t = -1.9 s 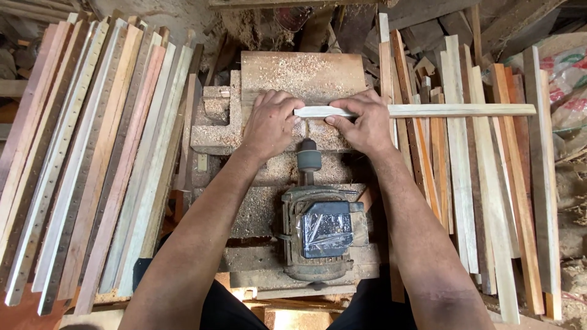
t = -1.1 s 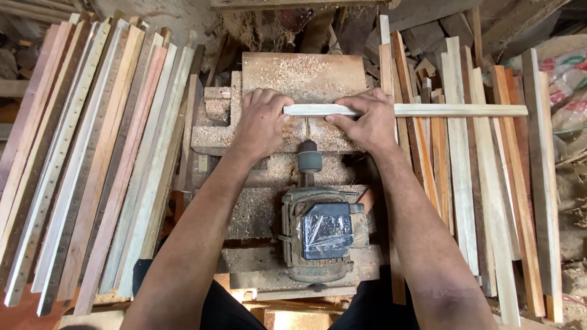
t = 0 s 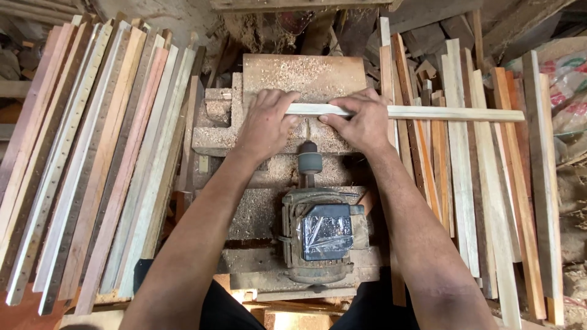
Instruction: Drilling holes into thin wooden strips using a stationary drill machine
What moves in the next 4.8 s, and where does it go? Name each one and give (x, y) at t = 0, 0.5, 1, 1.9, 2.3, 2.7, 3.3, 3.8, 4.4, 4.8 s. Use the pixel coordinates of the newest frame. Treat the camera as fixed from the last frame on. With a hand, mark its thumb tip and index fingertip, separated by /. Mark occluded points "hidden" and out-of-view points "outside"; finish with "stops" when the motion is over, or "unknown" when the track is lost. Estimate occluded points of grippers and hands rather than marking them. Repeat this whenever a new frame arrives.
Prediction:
pale wooden strip: (394, 112) (391, 112) (388, 115) (379, 111) (379, 112) (377, 114) (371, 111) (369, 113) (365, 109) (359, 111)
left hand: (291, 115)/(299, 100) (292, 115)/(293, 108) (291, 120)/(292, 113) (293, 116)/(292, 106) (293, 116)/(294, 108) (292, 119)/(293, 112) (292, 114)/(289, 106) (292, 117)/(287, 109) (288, 114)/(283, 105) (291, 115)/(290, 106)

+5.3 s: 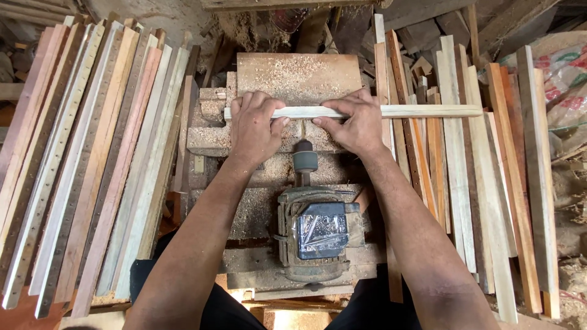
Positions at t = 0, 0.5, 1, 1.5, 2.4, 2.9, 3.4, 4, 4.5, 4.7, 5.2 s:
pale wooden strip: (352, 112) (347, 106) (340, 110) (339, 113) (326, 110) (325, 113) (315, 109) (313, 110) (312, 112) (312, 113) (302, 109)

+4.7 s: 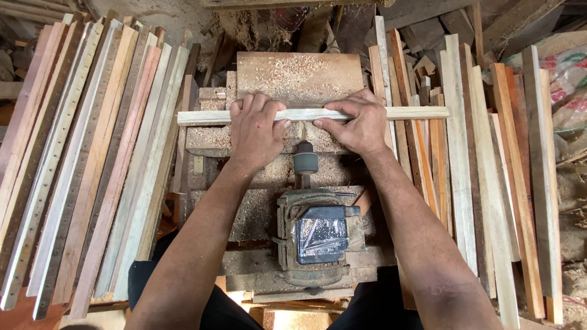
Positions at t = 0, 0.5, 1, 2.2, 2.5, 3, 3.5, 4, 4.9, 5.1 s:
pale wooden strip: (313, 115) (302, 111) (302, 111) (290, 111) (289, 112) (288, 115) (276, 110) (277, 112) (262, 110) (262, 111)

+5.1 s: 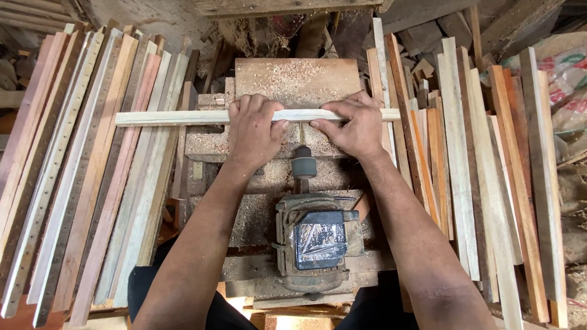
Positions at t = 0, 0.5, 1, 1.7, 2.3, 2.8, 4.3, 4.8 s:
pale wooden strip: (259, 116) (258, 119) (245, 115) (244, 118) (235, 117) (231, 118) (219, 119) (216, 117)
left hand: (285, 120)/(281, 112) (286, 122)/(281, 114) (274, 116)/(270, 109) (286, 122)/(282, 114) (274, 117)/(272, 110) (285, 122)/(280, 113) (285, 122)/(282, 113) (278, 117)/(277, 109)

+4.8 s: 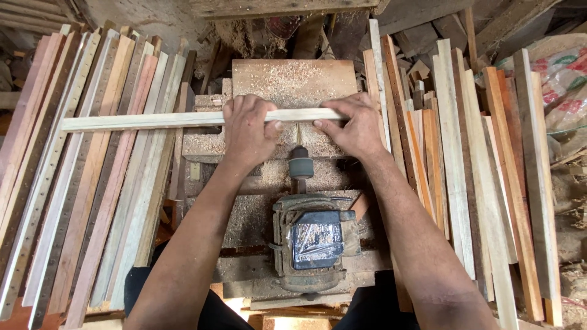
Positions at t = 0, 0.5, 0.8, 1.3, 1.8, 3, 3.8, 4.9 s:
pale wooden strip: (213, 119) (205, 119) (203, 121) (201, 122) (192, 121) (176, 118) (173, 123) (161, 121)
right hand: (317, 120)/(323, 105) (312, 122)/(318, 109) (311, 124)/(319, 111) (311, 126)/(318, 114) (314, 123)/(317, 110) (313, 124)/(315, 109) (311, 125)/(316, 114) (306, 123)/(307, 109)

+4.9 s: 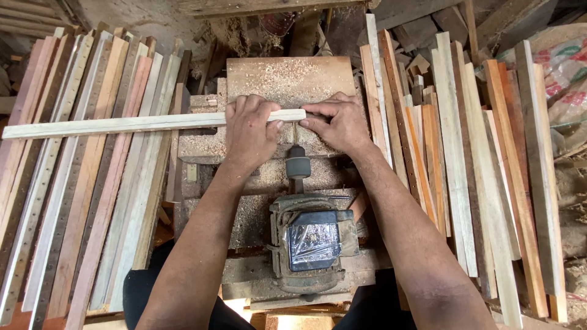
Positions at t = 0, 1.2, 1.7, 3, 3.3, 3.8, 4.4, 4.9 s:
pale wooden strip: (154, 123) (155, 122) (157, 129) (92, 181) (89, 172) stops
pale wooden strip: (458, 153) (458, 153) (458, 153) (458, 153) (458, 153) (458, 153) (458, 153) (446, 159)
left hand: (279, 119)/(278, 112) (280, 126)/(279, 118) (221, 125)/(210, 108) (83, 207)/(58, 202) (143, 169)/(123, 156) (372, 163)/(373, 133) (454, 195)/(452, 170) (472, 168)/(452, 172)
right hand: (302, 122)/(303, 108) (302, 125)/(305, 115) (304, 123)/(305, 104) (88, 155)/(96, 148) (153, 144)/(150, 134) (387, 153)/(394, 143) (499, 180)/(493, 186) (463, 157)/(454, 167)

